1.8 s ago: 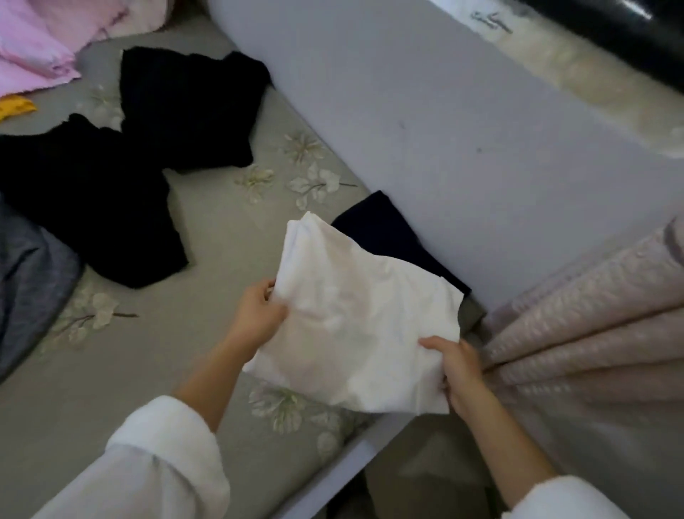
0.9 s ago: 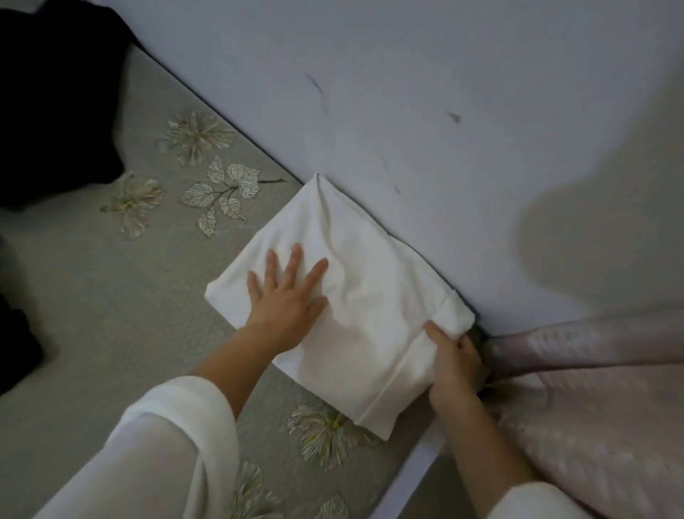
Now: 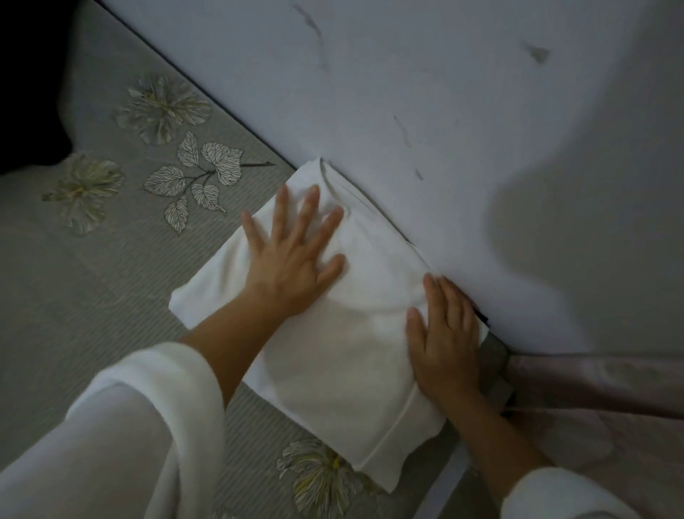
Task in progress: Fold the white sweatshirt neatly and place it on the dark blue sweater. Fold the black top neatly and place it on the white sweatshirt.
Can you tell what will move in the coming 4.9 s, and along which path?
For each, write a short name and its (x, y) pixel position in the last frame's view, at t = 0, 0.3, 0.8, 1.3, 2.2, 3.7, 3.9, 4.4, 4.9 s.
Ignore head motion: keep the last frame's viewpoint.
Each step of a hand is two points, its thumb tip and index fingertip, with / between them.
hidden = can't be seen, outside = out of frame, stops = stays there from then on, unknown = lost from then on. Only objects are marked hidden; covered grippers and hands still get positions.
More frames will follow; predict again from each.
left hand: (344, 253)/(334, 202) (329, 226)/(320, 189) (67, 422)/(50, 382) outside outside unknown
right hand: (414, 308)/(431, 280) (418, 310)/(433, 279) (242, 383)/(248, 327) outside outside unknown

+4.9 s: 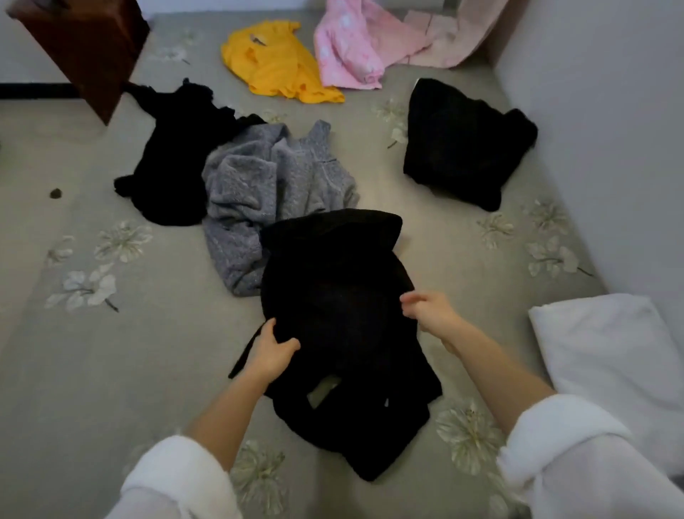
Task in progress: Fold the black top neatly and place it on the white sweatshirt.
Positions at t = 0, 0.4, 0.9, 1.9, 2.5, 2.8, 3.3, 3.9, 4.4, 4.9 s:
black long-sleeved top: (340, 321) (339, 307) (332, 312) (337, 360) (339, 383) (341, 367) (337, 341) (335, 334) (334, 347) (334, 347)
left hand: (298, 342)/(273, 321) (304, 404)/(303, 418) (183, 344)/(177, 343) (290, 457)/(296, 442) (283, 319)/(281, 327) (266, 293)/(270, 295) (277, 247)/(271, 236) (257, 216)/(246, 205) (309, 258)/(307, 235) (324, 326)/(314, 303)
right hand: (408, 313)/(400, 302) (383, 414)/(401, 427) (482, 304)/(499, 302) (410, 460)/(397, 452) (383, 317)/(384, 323) (404, 287)/(403, 289) (397, 255)/(424, 244) (381, 269)/(392, 252) (351, 271)/(357, 249) (374, 325)/(382, 304)

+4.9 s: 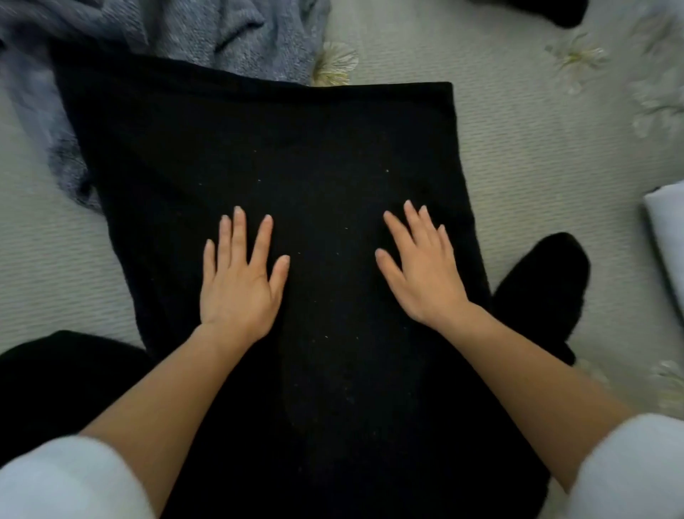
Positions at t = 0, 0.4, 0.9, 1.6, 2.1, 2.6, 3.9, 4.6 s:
black long-sleeved top: (315, 300) (315, 300) (350, 318) (331, 314) (533, 420) (342, 337) (344, 307) (343, 303)
left hand: (283, 256)/(259, 215) (455, 404)/(426, 347) (472, 395)/(432, 348) (478, 397)/(431, 346) (555, 479)/(566, 394) outside/(547, 438) (417, 286)/(416, 298) (315, 154)/(275, 162)
right hand: (379, 246)/(390, 205) (619, 315)/(634, 303) (670, 279)/(679, 283) (589, 424)/(586, 370) outside (491, 228)/(460, 192) (551, 327)/(540, 328) (513, 271)/(507, 256)

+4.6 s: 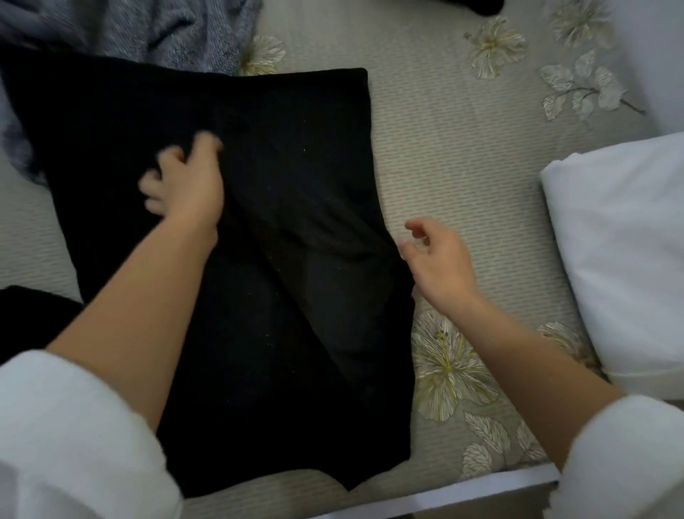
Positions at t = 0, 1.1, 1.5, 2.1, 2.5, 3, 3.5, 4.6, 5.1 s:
black long-sleeved top: (251, 268) (248, 272) (239, 277) (235, 266) (195, 277) (165, 287) (255, 284) (247, 292) (237, 300)
left hand: (206, 134)/(184, 144) (179, 158)/(171, 148) (120, 294)/(119, 272) outside outside outside (133, 449)/(63, 381) (67, 409)/(61, 402) (134, 435)/(117, 387)
right hand: (401, 239)/(402, 227) (340, 327)/(355, 328) (275, 321)/(278, 267) (137, 402)/(134, 316) (139, 405)/(130, 310) (208, 303)/(225, 297) (256, 283)/(277, 276) (312, 320)/(315, 266) (328, 430)/(323, 378)

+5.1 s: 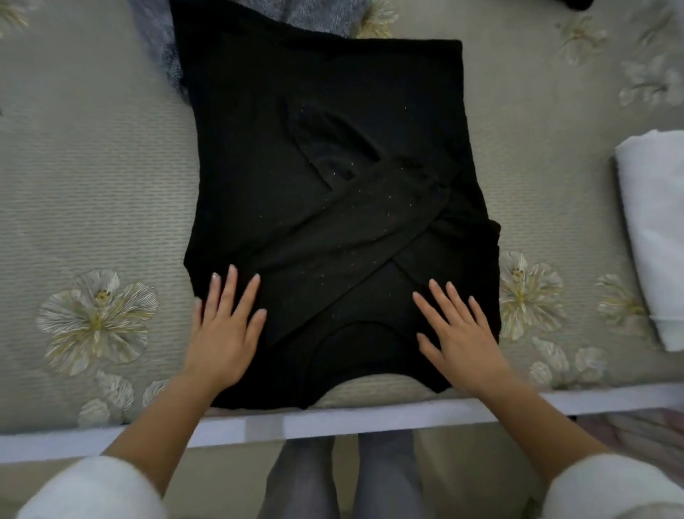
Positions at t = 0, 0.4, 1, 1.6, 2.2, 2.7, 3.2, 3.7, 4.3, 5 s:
black long-sleeved top: (337, 219) (337, 219) (346, 214) (366, 285) (350, 213) (343, 191) (348, 193) (348, 193) (337, 200) (288, 192)
left hand: (265, 308)/(249, 270) (243, 354)/(239, 311) (276, 371)/(280, 359) (265, 390)/(252, 419) (222, 174)/(230, 166) (223, 100)/(221, 84) (323, 202)/(307, 172) (409, 231)/(385, 196) (489, 264)/(447, 212) (354, 211)/(348, 192)
right hand: (417, 333)/(416, 290) (487, 380)/(468, 329) (499, 354)/(463, 316) (534, 365)/(522, 373) (478, 150)/(474, 148) (446, 104)/(456, 100) (400, 208)/(403, 177) (465, 220)/(465, 190) (464, 174)/(471, 172) (377, 121)/(377, 131)

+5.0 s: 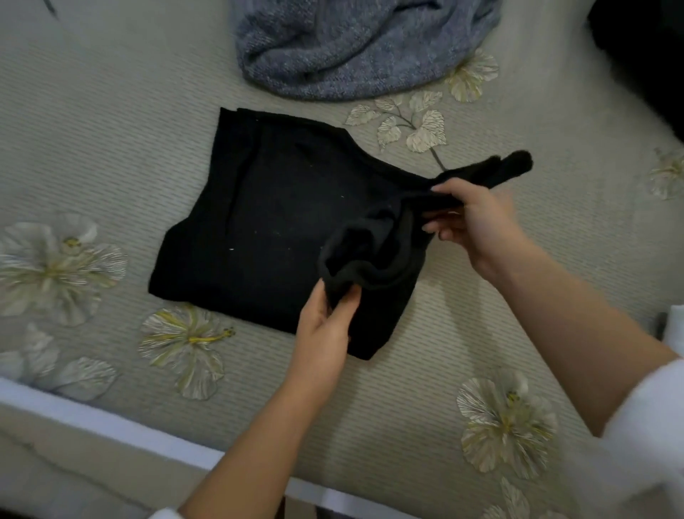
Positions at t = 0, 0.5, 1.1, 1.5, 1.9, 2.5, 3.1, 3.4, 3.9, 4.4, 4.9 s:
black long-sleeved top: (305, 230) (256, 229) (246, 210) (246, 210) (253, 221) (224, 281) (311, 374) (583, 477) outside outside outside
left hand: (366, 284)/(368, 260) (208, 275)/(223, 268) (188, 231)/(210, 231) (223, 260)/(196, 212) (184, 266)/(177, 223) (153, 279)/(110, 262) (204, 335)/(208, 317) (475, 379)/(449, 327) outside outside outside
right hand: (432, 189)/(429, 199) (226, 154)/(243, 149) (219, 245)/(228, 189) (285, 187)/(285, 154) (308, 171)/(325, 133) (304, 243)/(330, 231) (409, 369)/(412, 355) (663, 512)/(648, 472) outside outside outside

